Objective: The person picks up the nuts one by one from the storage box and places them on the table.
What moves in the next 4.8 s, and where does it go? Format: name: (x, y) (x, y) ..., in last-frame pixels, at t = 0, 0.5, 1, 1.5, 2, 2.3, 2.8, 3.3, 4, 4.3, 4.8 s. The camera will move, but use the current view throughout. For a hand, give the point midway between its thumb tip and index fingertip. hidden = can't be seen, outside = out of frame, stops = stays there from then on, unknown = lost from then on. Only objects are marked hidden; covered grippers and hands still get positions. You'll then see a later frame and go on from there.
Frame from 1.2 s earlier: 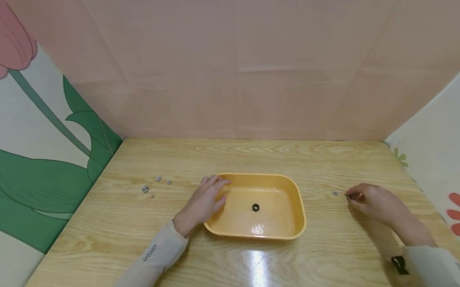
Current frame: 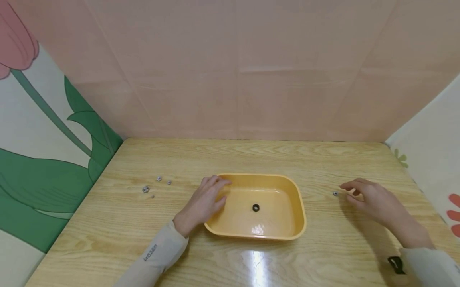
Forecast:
right hand: (352, 193) (343, 192) (333, 193) (322, 194) (314, 197) (311, 198) (308, 196) (299, 197) (288, 201) (283, 203) (274, 206)

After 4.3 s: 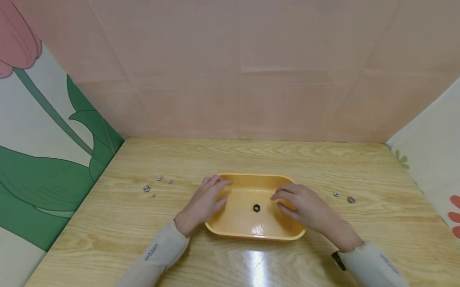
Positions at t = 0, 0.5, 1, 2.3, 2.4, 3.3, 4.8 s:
right hand: (284, 203) (275, 206) (271, 206) (264, 209) (264, 209) (268, 210) (266, 206)

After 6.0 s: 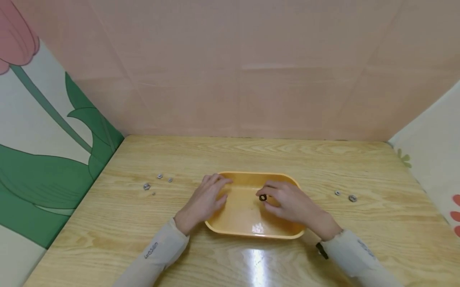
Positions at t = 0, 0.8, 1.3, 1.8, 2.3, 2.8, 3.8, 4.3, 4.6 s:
black hex nut: (263, 197) (276, 189) (284, 184) (295, 180) (306, 177) (314, 177) (337, 180) (344, 185) (344, 187)
right hand: (268, 200) (281, 192) (290, 187) (301, 183) (312, 180) (321, 179) (341, 183) (348, 188) (348, 189)

